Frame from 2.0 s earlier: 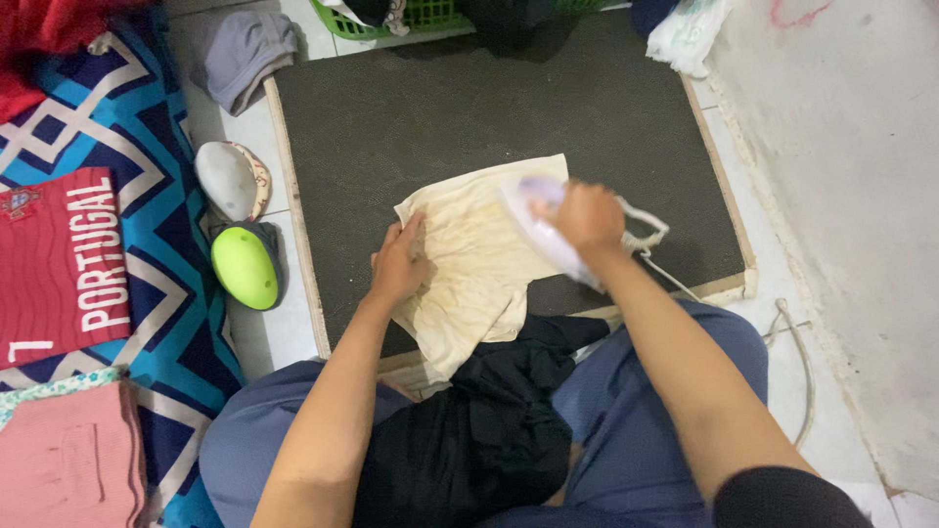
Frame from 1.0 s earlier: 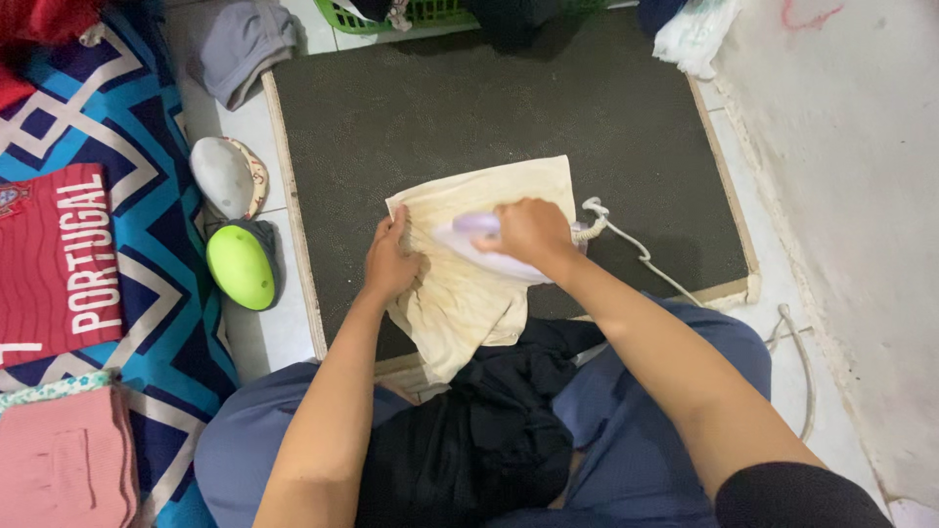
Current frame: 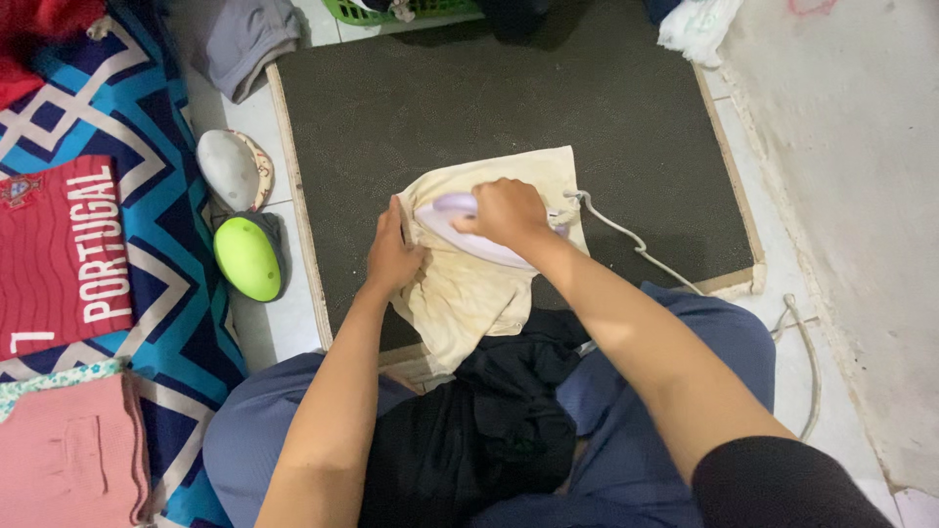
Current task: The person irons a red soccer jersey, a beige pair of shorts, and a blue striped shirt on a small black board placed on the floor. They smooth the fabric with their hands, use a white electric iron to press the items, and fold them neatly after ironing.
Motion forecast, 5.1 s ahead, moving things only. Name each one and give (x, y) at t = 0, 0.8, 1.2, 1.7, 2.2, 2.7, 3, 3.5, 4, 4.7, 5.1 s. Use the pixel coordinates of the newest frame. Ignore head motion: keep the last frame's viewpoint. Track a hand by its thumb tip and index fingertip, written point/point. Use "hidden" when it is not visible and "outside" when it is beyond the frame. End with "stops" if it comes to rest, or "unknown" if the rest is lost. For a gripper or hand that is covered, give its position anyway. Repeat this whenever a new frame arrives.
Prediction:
beige shorts: (472, 264) (471, 255) (474, 258) (473, 261) (472, 251) (475, 249) (477, 248) (477, 249) (477, 254) (480, 249) (486, 241)
white and lilac electric iron: (484, 227) (547, 255) (512, 250) (496, 242) (512, 242) (573, 241) (589, 200) (576, 208) (525, 227) (593, 197) (642, 207)
left hand: (421, 249)/(390, 198) (415, 237)/(396, 207) (413, 235)/(394, 209) (414, 235)/(398, 211) (414, 232)/(395, 210) (415, 232)/(400, 211) (415, 232)/(397, 211) (415, 233)/(402, 216) (417, 235)/(407, 221) (422, 232)/(411, 217) (435, 237)/(432, 221)
right hand: (461, 226)/(488, 214) (519, 259)/(543, 243) (486, 252)/(509, 236) (469, 232)/(494, 223) (481, 231)/(507, 217) (548, 217)/(569, 204) (562, 167)/(591, 168) (549, 180)/(577, 180) (495, 214)/(523, 203) (567, 166)/(593, 168) (617, 173)/(661, 165)

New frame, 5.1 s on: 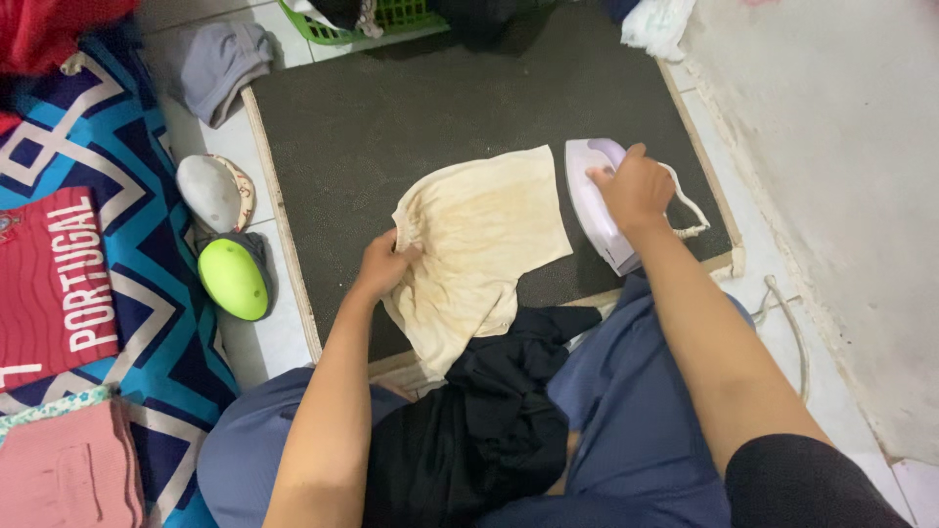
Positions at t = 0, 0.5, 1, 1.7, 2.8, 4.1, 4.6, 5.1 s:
beige shorts: (469, 249) (469, 247) (428, 198) (413, 186) stops
white and lilac electric iron: (609, 204) (621, 204) (621, 204) (621, 204) (621, 204) (519, 188) (510, 210) (483, 237)
left hand: (419, 249)/(416, 234) (422, 219)/(429, 205) (358, 200)/(317, 199) (340, 223)/(297, 195) (396, 262)/(392, 236) (398, 259)/(394, 232) (400, 249)/(391, 223) (391, 252)/(381, 223)
right hand: (589, 174)/(630, 163) (504, 260)/(501, 270) (494, 116)/(505, 92) (495, 185)/(487, 184) (559, 218)/(550, 218) (498, 162)/(526, 158) (484, 190)/(513, 186) (453, 223)/(482, 211)

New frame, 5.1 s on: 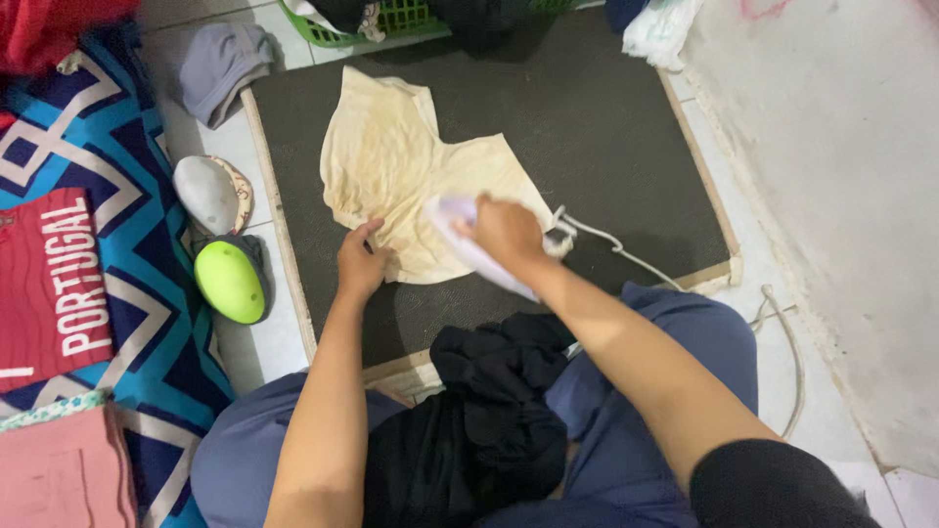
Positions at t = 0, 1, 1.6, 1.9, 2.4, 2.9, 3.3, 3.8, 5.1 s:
white and lilac electric iron: (489, 245) (457, 283) (450, 268) (470, 280) (501, 227) (488, 216) (490, 192) (527, 186) (474, 281)
right hand: (454, 226)/(484, 214) (428, 270)/(458, 255) (418, 253)/(447, 243) (442, 270)/(468, 257) (475, 203)/(501, 198) (459, 185)/(480, 185) (465, 155)/(492, 154) (504, 153)/(529, 153) (444, 277)/(470, 262)

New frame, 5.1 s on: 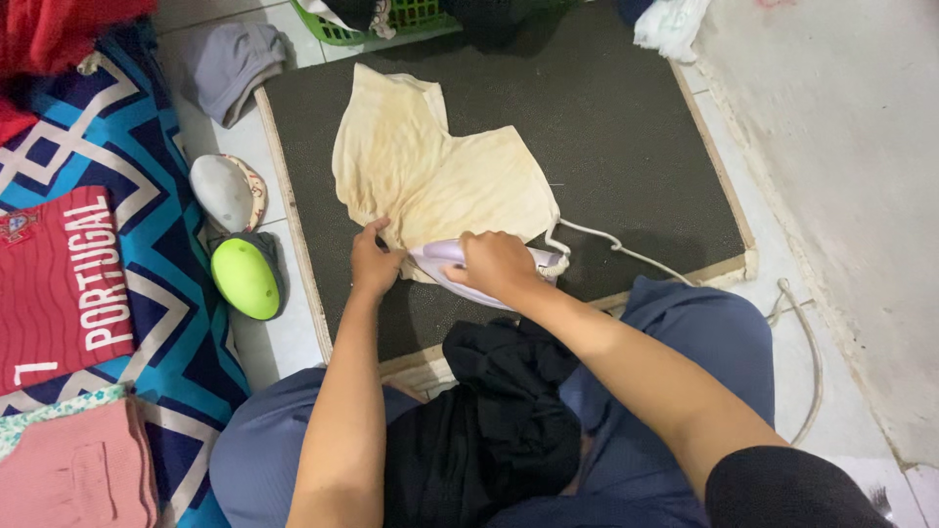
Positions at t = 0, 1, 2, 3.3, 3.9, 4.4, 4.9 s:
beige shorts: (430, 175) (434, 176) (376, 207) (430, 252) stops
white and lilac electric iron: (480, 273) (559, 219) (613, 185) (613, 185) (594, 185) (479, 204) (485, 243)
left hand: (405, 254)/(385, 221) (403, 263)/(414, 237) (270, 190)/(275, 192) (358, 184)/(354, 190) (373, 213)/(367, 220) (362, 220)/(363, 222) (363, 218)/(364, 221)
right hand: (450, 270)/(475, 255) (533, 191)/(562, 186) (594, 149)/(594, 152) (527, 155)/(523, 146) (572, 157)/(608, 156) (442, 207)/(475, 189) (456, 241)/(488, 229)

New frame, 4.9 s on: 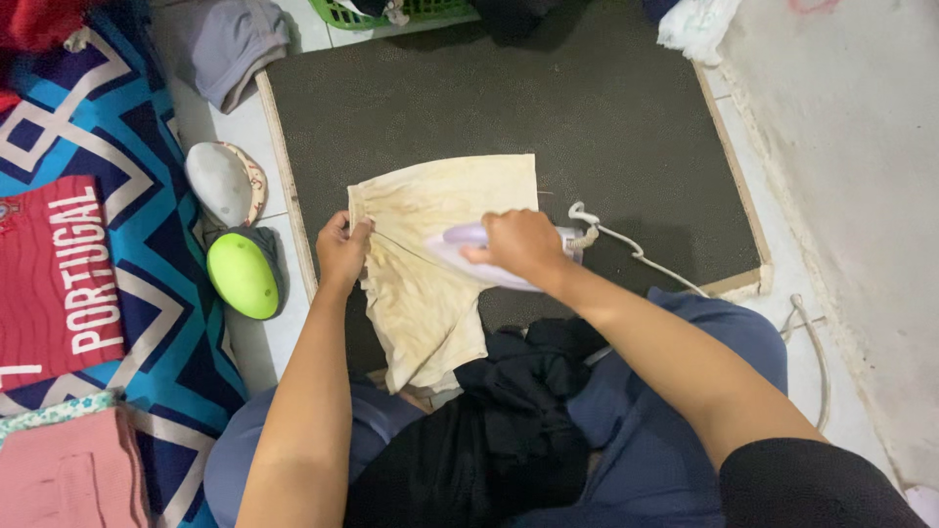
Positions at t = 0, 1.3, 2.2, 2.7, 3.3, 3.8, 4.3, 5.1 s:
white and lilac electric iron: (499, 255) (454, 194) (459, 234) (519, 271) (466, 263) (480, 257) (486, 240) (467, 247)
left hand: (368, 221)/(369, 224) (357, 212)/(357, 210) (363, 214)/(363, 214) (361, 219)/(361, 225) (356, 219)/(359, 219) (357, 220)/(358, 224) (351, 190)/(348, 194) (358, 195)/(355, 198)
right hand: (467, 250)/(501, 238) (422, 189)/(449, 179) (424, 232)/(449, 217) (487, 275)/(517, 257) (434, 264)/(459, 249) (450, 262)/(473, 245) (457, 232)/(486, 220) (438, 249)/(459, 233)

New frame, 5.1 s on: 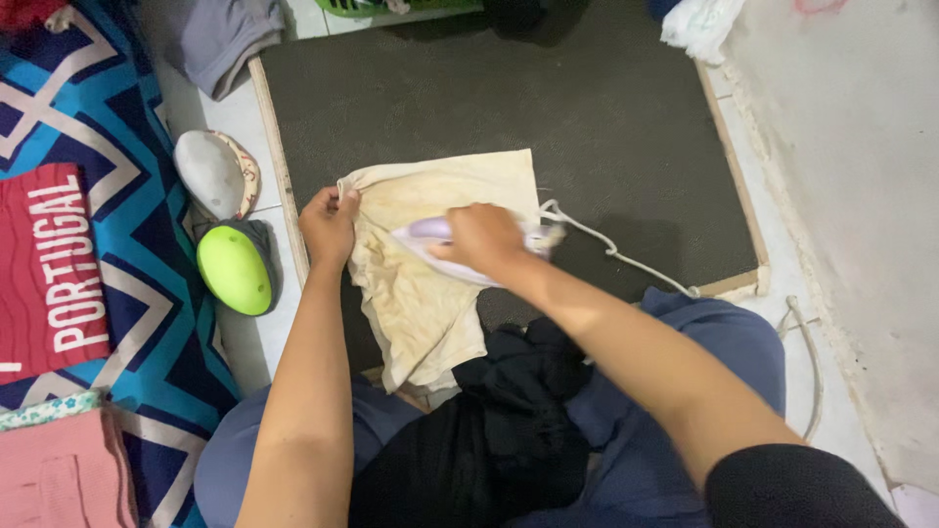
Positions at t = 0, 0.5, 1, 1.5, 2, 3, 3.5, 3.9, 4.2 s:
beige shorts: (431, 255) (429, 260) (431, 255) (430, 259) (427, 259) (429, 257) (423, 264) (450, 258) (472, 226)
white and lilac electric iron: (465, 249) (498, 191) (433, 187) (506, 235) (522, 259) (648, 215) stops
left hand: (354, 192)/(351, 195) (349, 190)/(352, 199) (351, 196)/(351, 201) (355, 197)/(351, 203) (378, 223)/(356, 210) (363, 235)/(367, 235) (333, 235)/(320, 229) (353, 238)/(342, 236) (361, 231)/(351, 210)
right hand: (437, 251)/(458, 235) (472, 188)/(498, 176) (404, 184)/(427, 167) (474, 209)/(509, 212) (495, 235)/(533, 228) (452, 301)/(450, 290) (478, 267)/(481, 233) (557, 244)/(555, 219) (595, 193)/(603, 181)

